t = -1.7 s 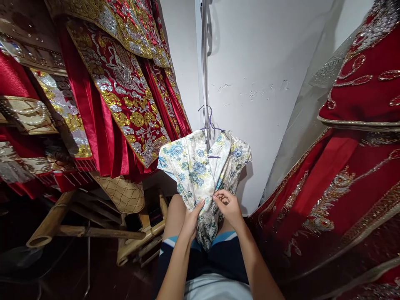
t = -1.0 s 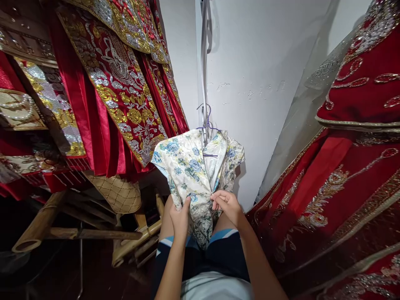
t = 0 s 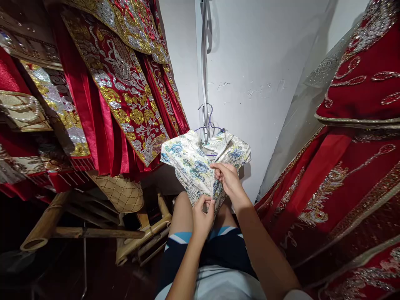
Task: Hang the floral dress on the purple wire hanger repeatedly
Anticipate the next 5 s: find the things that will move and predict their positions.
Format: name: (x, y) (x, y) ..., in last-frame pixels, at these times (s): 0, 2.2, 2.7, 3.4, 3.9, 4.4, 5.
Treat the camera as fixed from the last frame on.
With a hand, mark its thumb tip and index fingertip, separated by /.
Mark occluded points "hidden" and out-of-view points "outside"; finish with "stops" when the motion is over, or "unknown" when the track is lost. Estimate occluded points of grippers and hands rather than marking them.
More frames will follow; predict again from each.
white floral dress: (205, 169) (215, 207) (212, 212) (226, 192) (226, 189) (204, 191) (205, 180)
left hand: (214, 201)/(213, 204) (215, 181)/(216, 190) (208, 182)/(218, 181) (203, 204)/(208, 185) (211, 201)/(207, 201) (185, 176)/(172, 178) (175, 160)/(167, 162)
right hand: (213, 165)/(212, 168) (216, 188)/(217, 193) unknown

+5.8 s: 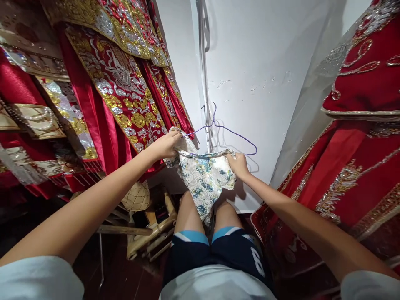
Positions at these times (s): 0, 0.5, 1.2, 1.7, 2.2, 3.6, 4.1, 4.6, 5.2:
white floral dress: (205, 178) (208, 182) (220, 177) (215, 171) (210, 171) hidden hidden (201, 179) (199, 179)
purple wire hanger: (214, 139) (220, 139) (213, 133) (206, 132) (206, 133) hidden hidden (206, 138) (206, 138)
left hand: (175, 151)/(183, 139) (202, 135)/(204, 133) (192, 135)/(193, 135) (190, 151)/(189, 146) (189, 148)/(184, 136) unknown
right hand: (228, 155)/(234, 161) (232, 157)/(231, 157) (248, 135)/(250, 144) (224, 132)/(224, 137) (233, 139)/(236, 144) (233, 219)/(203, 177) (228, 185)/(218, 185) (213, 187)/(217, 186) (225, 186)/(221, 186)

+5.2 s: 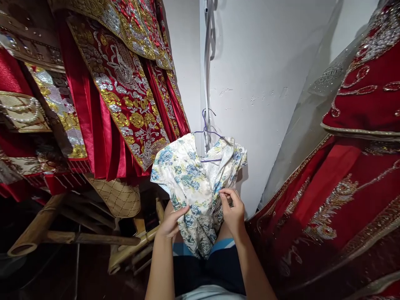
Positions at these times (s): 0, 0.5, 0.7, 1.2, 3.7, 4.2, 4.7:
white floral dress: (197, 185) (194, 184) (195, 185) (198, 184) (209, 193) (212, 207) (218, 203)
right hand: (223, 194)/(219, 194) (212, 196)/(212, 192) (215, 197)/(215, 194) (216, 195)/(221, 193) (222, 199)/(223, 189) unknown

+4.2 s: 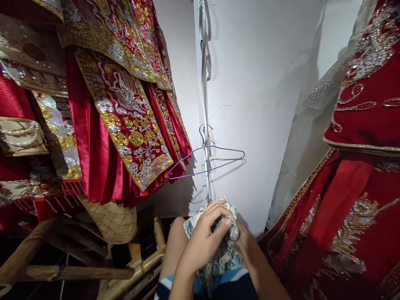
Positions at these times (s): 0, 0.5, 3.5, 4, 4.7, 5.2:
white floral dress: (216, 235) (222, 229) (190, 220) (175, 259) (203, 193) (208, 201)
purple wire hanger: (206, 158) (206, 158) (164, 181) (176, 225) (202, 152) (208, 164)
left hand: (232, 221)/(236, 225) (211, 211)/(196, 226) (171, 170)/(175, 173) (207, 181)/(204, 193) (184, 201)/(185, 196) (212, 228)/(198, 210)

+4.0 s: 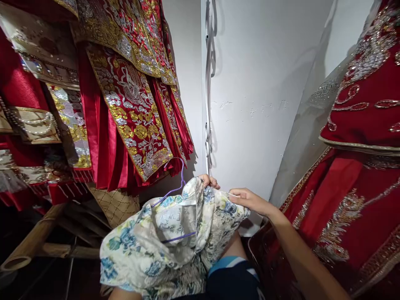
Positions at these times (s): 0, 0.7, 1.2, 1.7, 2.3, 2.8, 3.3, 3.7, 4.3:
white floral dress: (175, 242) (203, 186) (207, 193) (206, 194) (205, 193) (201, 191) (208, 188) (204, 189) (210, 195)
purple wire hanger: (177, 208) (203, 146) (208, 156) stops
left hand: (207, 174)/(203, 186) (184, 192)/(185, 189) (210, 217)/(197, 201) (214, 219)/(203, 202) (214, 220)/(202, 202) (198, 213)/(177, 202) (214, 216)/(208, 210) (215, 220)/(210, 218) (209, 163)/(211, 158)
right hand: (227, 197)/(228, 205) (243, 153)/(237, 156) (240, 204)/(236, 206) (216, 213)/(220, 225) unknown

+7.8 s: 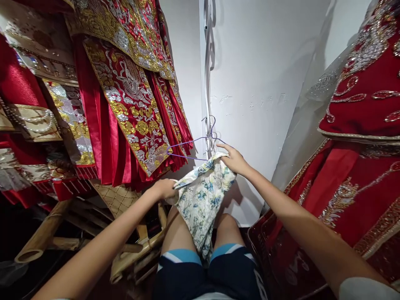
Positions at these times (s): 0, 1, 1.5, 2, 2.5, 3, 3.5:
white floral dress: (203, 196) (210, 191) (218, 181) (213, 184) (212, 191) (205, 181) (214, 185)
purple wire hanger: (199, 147) (220, 147) (218, 141) (214, 143) (211, 143) (210, 143) (214, 136)
left hand: (176, 191)/(176, 192) (190, 146)/(191, 151) (187, 146)/(182, 149) (187, 147)/(176, 154) (189, 149)/(178, 155) (186, 150)/(177, 159) (187, 137)/(184, 140)
right hand: (221, 156)/(215, 146) (233, 164)/(233, 163) (251, 145)/(247, 150) (249, 147)/(240, 155) (228, 141)/(229, 125) (235, 154)/(235, 148) (255, 144)/(254, 148)

